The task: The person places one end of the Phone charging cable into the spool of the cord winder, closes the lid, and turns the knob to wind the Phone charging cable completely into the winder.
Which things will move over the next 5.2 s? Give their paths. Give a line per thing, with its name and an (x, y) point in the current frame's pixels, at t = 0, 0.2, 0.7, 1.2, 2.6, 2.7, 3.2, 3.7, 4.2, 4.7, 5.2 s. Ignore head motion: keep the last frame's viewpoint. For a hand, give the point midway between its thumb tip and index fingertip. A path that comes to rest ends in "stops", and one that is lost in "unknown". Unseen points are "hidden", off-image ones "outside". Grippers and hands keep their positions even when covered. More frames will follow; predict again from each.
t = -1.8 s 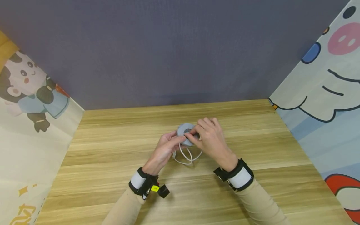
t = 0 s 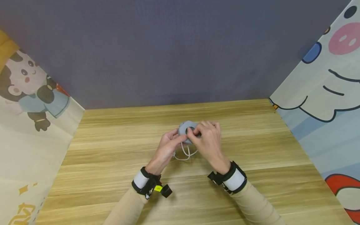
round gray-blue cord winder: (189, 132) (189, 132) (187, 132) (185, 136) (188, 141) (188, 141) (187, 138) (187, 136) (186, 135) stops
white phone charging cable: (186, 154) (186, 154) (185, 154) (183, 157) (182, 162) (183, 162) (182, 159) (182, 157) (182, 155) (184, 153) (184, 152)
left hand: (188, 132) (188, 132) (186, 132) (185, 135) (188, 140) (188, 140) (186, 137) (186, 136) stops
right hand: (194, 133) (193, 133) (189, 132) (188, 139) (191, 143) (191, 143) (190, 140) (190, 138) (191, 137) stops

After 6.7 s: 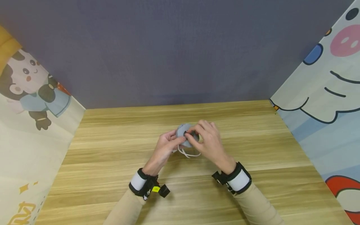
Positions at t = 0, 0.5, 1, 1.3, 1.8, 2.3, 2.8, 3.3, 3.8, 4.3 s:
round gray-blue cord winder: (187, 134) (186, 138) (187, 143) (188, 143) (188, 142) (188, 141) (188, 138) (187, 136) (188, 134) (187, 131)
white phone charging cable: (185, 153) (184, 158) (183, 162) (183, 162) (183, 162) (184, 160) (185, 156) (185, 154) (185, 152) (185, 151)
left hand: (186, 134) (184, 136) (187, 141) (187, 141) (187, 140) (187, 138) (185, 136) (184, 134) (185, 132) (184, 130)
right hand: (189, 135) (187, 141) (192, 146) (192, 147) (192, 144) (191, 142) (190, 140) (190, 137) (192, 135) (191, 131)

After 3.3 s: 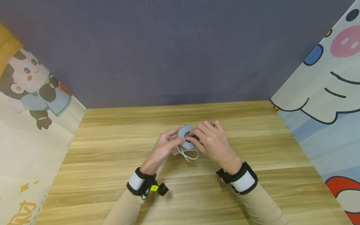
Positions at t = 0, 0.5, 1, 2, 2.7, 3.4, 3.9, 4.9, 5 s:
white phone charging cable: (185, 154) (186, 152) (185, 151) (183, 158) (182, 155) (184, 154) (183, 155) (177, 159) (177, 159)
right hand: (191, 137) (192, 134) (192, 131) (194, 132) (194, 134) (195, 134) (194, 133) (189, 144) (189, 144)

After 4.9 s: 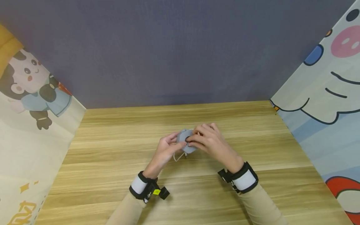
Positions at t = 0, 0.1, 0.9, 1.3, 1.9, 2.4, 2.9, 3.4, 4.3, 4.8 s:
white phone charging cable: (177, 159) (177, 159) (180, 161) (181, 159) (182, 158) (181, 157) (182, 157) (185, 157) (188, 157) (188, 158)
right hand: (189, 145) (189, 145) (191, 143) (191, 141) (192, 140) (192, 139) (194, 139) stops

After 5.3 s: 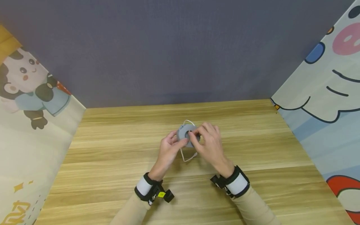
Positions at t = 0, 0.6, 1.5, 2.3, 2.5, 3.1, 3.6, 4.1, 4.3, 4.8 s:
round gray-blue cord winder: (188, 135) (188, 141) (190, 145) (189, 142) (189, 142) (189, 140) stops
white phone charging cable: (184, 160) (178, 165) (178, 169) (176, 167) (176, 166) (178, 164) (180, 162) (183, 160) (184, 159) (186, 158)
left hand: (186, 136) (187, 139) (189, 143) (187, 140) (187, 139) stops
right hand: (193, 135) (189, 144) (192, 149) (191, 145) (192, 144) (192, 140) (193, 140) (194, 139) stops

